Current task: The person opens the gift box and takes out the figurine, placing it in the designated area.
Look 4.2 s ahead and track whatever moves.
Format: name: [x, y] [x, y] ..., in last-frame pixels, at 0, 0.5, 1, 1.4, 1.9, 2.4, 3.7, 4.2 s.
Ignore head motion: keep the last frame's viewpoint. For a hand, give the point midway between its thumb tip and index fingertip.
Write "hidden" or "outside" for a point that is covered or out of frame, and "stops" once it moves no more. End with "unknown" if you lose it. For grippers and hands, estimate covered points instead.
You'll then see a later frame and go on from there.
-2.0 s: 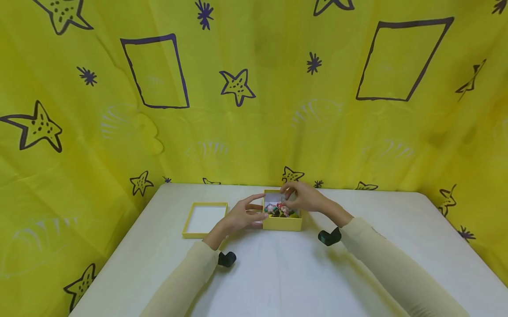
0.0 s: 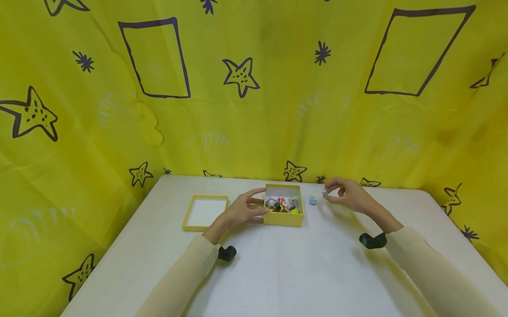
small grey figurine: [325, 192] [322, 198] [320, 200] stops
right hand: [329, 195] [327, 201] [325, 201] [325, 202] [325, 202] [325, 200] [325, 193] [319, 189]

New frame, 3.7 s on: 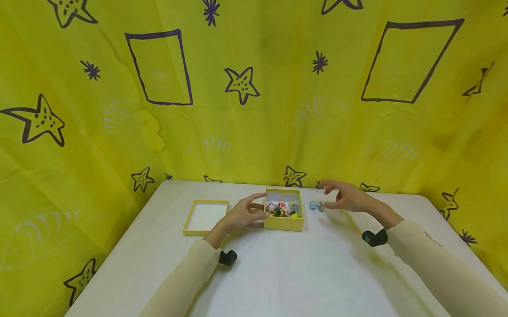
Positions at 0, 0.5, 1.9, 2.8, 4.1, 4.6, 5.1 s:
pink and red figurine: [283, 208] [283, 208] [283, 208] [283, 208] [283, 207] [285, 202] [285, 197]
right hand: [324, 198] [318, 193] [288, 200] [285, 207] [285, 207] [285, 201] [286, 196]

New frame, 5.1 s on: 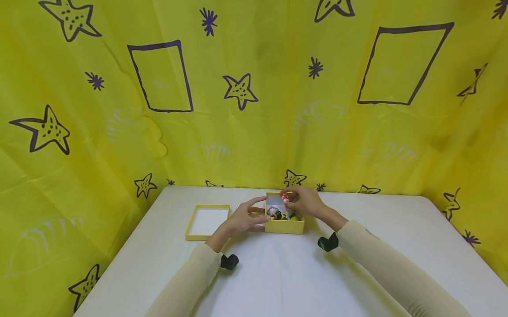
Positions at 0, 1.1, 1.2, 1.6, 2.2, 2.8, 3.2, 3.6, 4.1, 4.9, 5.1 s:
pink and red figurine: [286, 201] [284, 196] [286, 195] [295, 194] [308, 197] [324, 204] [329, 209] [331, 216] [332, 223] stops
right hand: [286, 199] [285, 197] [287, 196] [296, 195] [309, 196] [325, 204] [331, 210] [332, 215] [333, 222] stops

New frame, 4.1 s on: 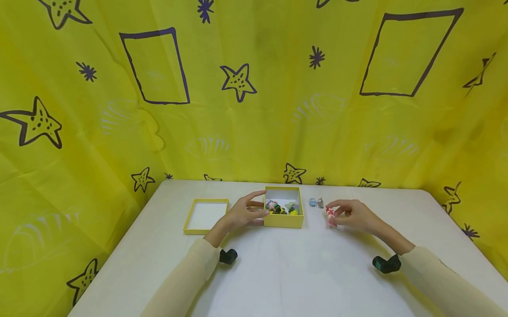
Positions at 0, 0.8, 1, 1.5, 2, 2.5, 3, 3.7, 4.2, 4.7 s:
right hand: [333, 216] [332, 219] [332, 218] [333, 218] [333, 218] [332, 217] [335, 213] [322, 198] [308, 193] [293, 199]

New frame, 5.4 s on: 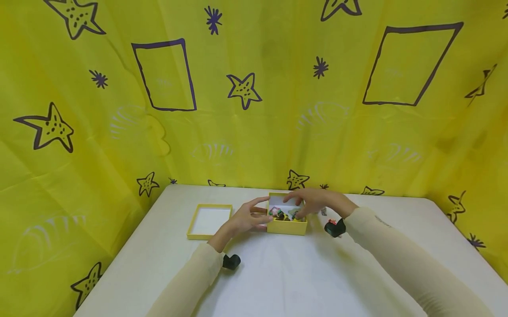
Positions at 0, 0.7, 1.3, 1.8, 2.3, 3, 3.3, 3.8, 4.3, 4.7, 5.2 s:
pale green and grey figurine: [294, 212] [294, 212] [294, 212] [293, 213] [292, 213] [291, 212] [290, 212] [290, 211] [290, 208] [290, 206] [288, 203]

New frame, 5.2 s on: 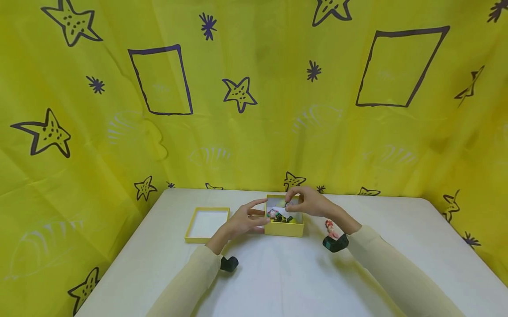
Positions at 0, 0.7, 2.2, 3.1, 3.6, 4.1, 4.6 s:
pale green and grey figurine: [285, 204] [287, 201] [313, 206] [335, 218] [341, 222] [341, 225] [343, 228]
right hand: [290, 208] [293, 206] [320, 211] [342, 223] [348, 225] [347, 229] [346, 231]

